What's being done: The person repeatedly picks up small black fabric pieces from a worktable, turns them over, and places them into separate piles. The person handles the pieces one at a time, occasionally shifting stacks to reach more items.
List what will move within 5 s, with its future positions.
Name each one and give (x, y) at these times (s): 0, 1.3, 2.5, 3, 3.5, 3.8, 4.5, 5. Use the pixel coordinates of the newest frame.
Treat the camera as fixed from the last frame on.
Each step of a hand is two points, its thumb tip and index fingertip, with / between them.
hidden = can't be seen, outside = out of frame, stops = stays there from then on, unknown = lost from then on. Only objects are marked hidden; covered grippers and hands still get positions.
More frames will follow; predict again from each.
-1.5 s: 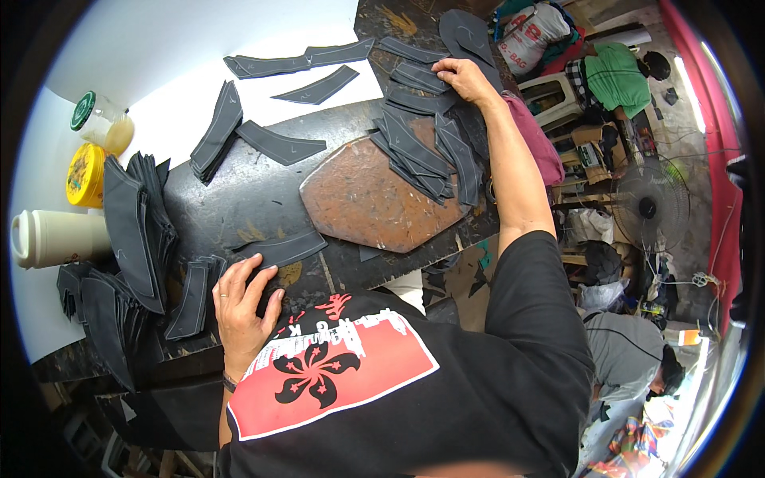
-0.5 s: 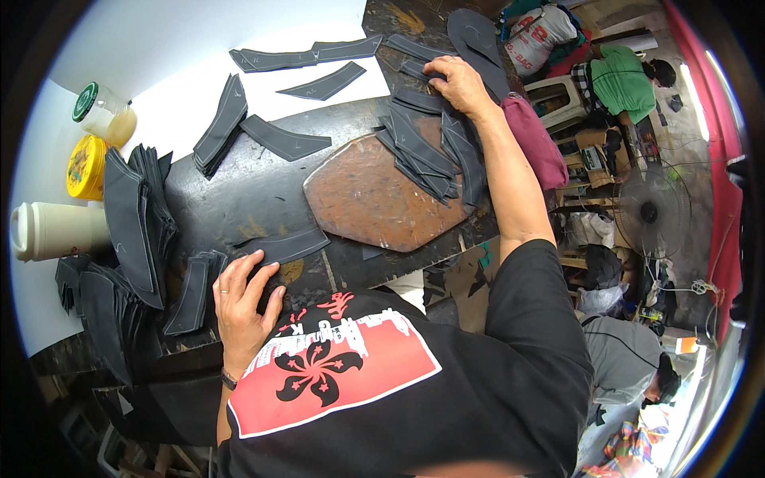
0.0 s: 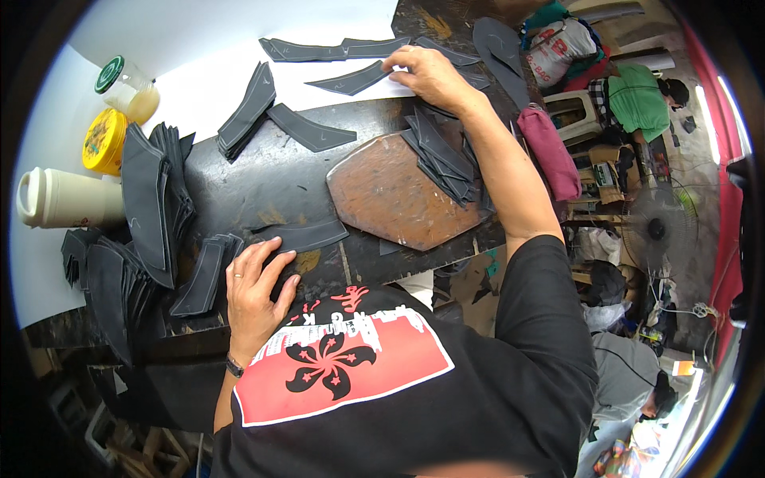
curved black fabric piece: (311, 133) (304, 127) (337, 154) (335, 153) (334, 154) (337, 155) (335, 156) (330, 184)
right hand: (393, 75)/(387, 67) (333, 126)/(334, 115) (368, 159)/(357, 147) (364, 163)/(356, 152) (362, 161)/(355, 153) (361, 167)/(352, 137) (360, 172)/(349, 131) (370, 163)/(346, 145)

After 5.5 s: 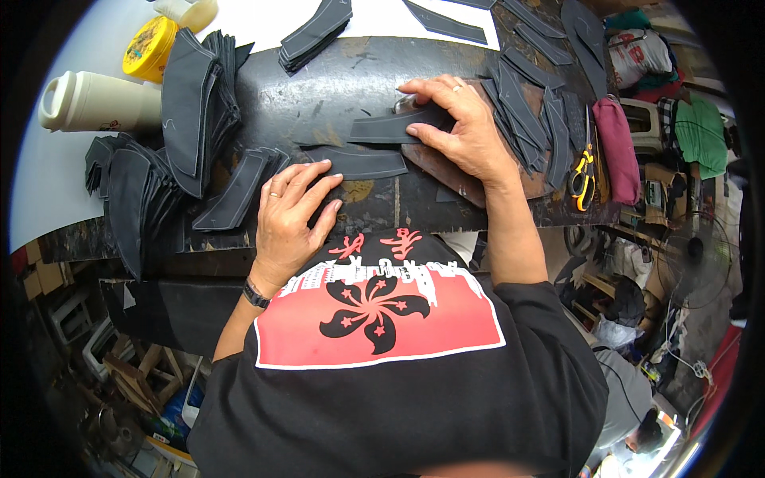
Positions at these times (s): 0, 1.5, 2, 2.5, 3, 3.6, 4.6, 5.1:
curved black fabric piece: (399, 128) (421, 113) stops
curved black fabric piece: (359, 163) (357, 178) (450, 41) (445, 23) (443, 21) stops
left hand: (333, 203)/(335, 178) (329, 182)/(335, 170) (309, 207)/(315, 201) (321, 208)/(324, 199) stops
right hand: (424, 120)/(408, 90) (358, 188)/(363, 177) (466, 47)/(459, 36) (461, 23)/(458, 17) (461, 26)/(458, 17) (461, 39)/(453, 24) outside outside

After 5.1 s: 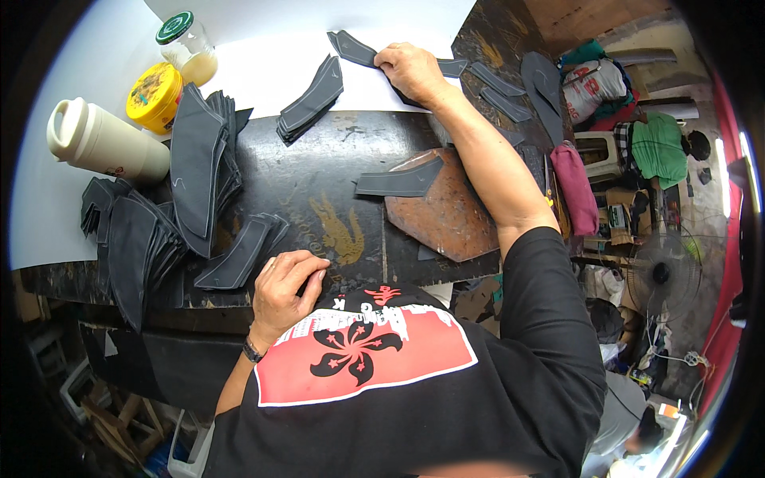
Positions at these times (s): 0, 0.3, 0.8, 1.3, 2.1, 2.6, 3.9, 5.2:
narrow black fabric piece: (451, 67) (451, 67) (430, 63) (427, 63) (466, 51) (432, 63) (452, 36) (437, 58)
right hand: (383, 63)/(377, 62) (384, 65)/(379, 62) (440, 70)/(438, 57) (438, 71)/(434, 62) (472, 49)/(466, 37) (446, 58)/(432, 45) (465, 38)/(461, 32) (370, 60)/(359, 49)

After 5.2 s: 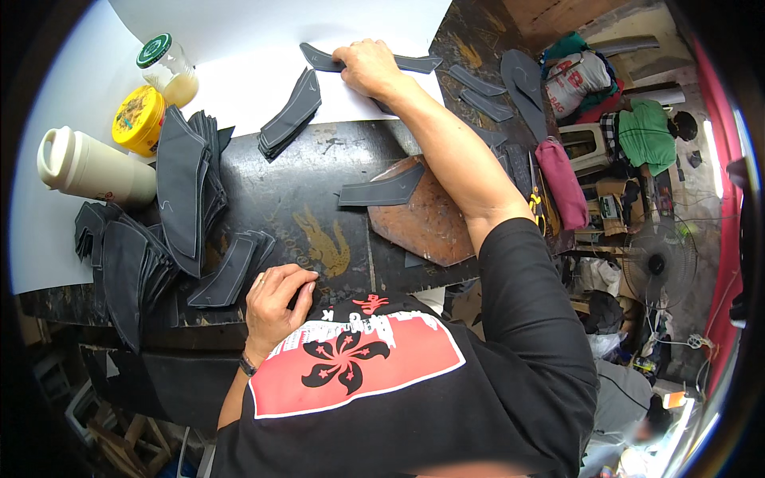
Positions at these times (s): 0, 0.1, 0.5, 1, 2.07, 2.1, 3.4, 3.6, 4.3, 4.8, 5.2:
curved black fabric piece: (397, 104) (397, 104) (397, 104) (397, 104) (397, 104) (397, 104) (397, 104) (397, 104) (397, 104) (384, 100) (370, 100)
narrow black fabric piece: (415, 63) (415, 63) (402, 62) stops
narrow black fabric piece: (477, 82) (477, 82) (477, 82) (477, 82) (477, 82) (477, 82) (466, 78) (453, 66) (475, 81) stops
left hand: (309, 284)/(310, 276) (309, 284)/(310, 276) (310, 284)/(311, 277) (309, 284)/(311, 276) (386, 331)/(402, 306) (396, 329)/(411, 306) (454, 330)/(480, 321) (454, 329)/(481, 322) (452, 330)/(480, 321) stops
right hand: (348, 70)/(337, 60) (345, 67)/(335, 57) (407, 67)/(396, 48) (409, 68)/(395, 55) (397, 214)/(392, 207) (396, 212)/(391, 205) (464, 82)/(467, 69) (448, 77)/(448, 62) (402, 85)/(400, 73) (396, 103)/(398, 96) (386, 96)/(382, 89)

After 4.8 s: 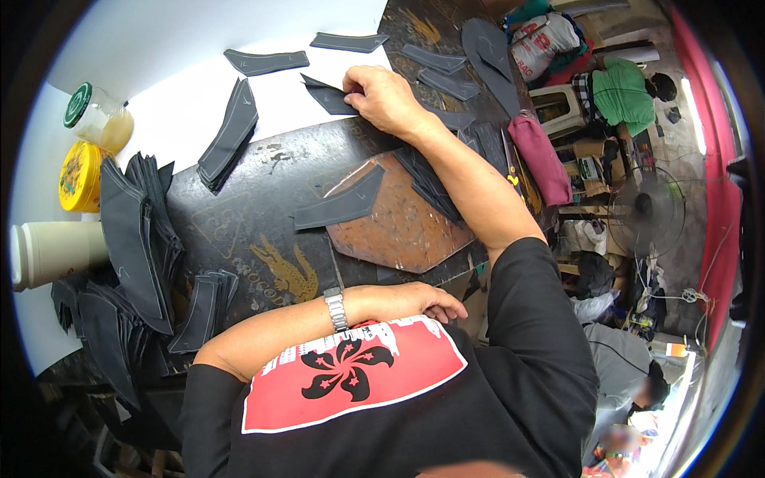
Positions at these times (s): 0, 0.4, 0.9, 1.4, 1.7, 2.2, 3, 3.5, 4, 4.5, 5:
curved black fabric piece: (331, 97) (315, 99) (329, 104) (329, 104) (329, 104) (329, 104) (297, 99) (334, 98) stops
small bunch of curved black fabric pieces: (449, 118) (449, 118) (430, 116) (425, 109) (384, 93) (366, 96) (339, 87) (391, 92) (406, 96) (398, 111) (400, 106)
right hand: (347, 97)/(348, 88) (334, 91)/(329, 83) (439, 126)/(437, 104) (433, 112)/(432, 99) (385, 107)/(382, 86) (361, 114)/(361, 87) (337, 107)/(331, 81) (384, 86)/(380, 70) (402, 76)/(401, 67) (396, 96)/(394, 89) (428, 63)/(427, 56)

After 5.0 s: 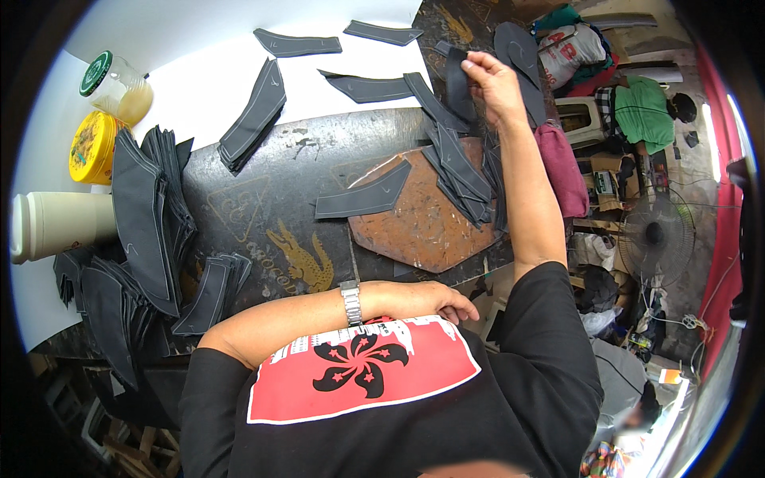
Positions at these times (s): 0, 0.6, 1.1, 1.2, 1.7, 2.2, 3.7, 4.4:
narrow black fabric piece: (384, 33) (384, 33) (375, 32) (377, 31) (405, 16) (381, 34) (430, 8) (376, 35)
left hand: (446, 335)/(475, 318) (444, 335)/(476, 318) (451, 333)/(478, 317) (451, 332)/(478, 317) (450, 331)/(478, 318) (451, 328)/(479, 319) (460, 318)/(478, 320) (460, 318)/(480, 319)
right hand: (460, 63)/(459, 56) (406, 51)/(406, 39) (395, 40)/(392, 36) (397, 38)/(395, 34) (415, 28)/(412, 27) (405, 41)/(403, 37) (443, 21)/(444, 19) (387, 44)/(380, 32)

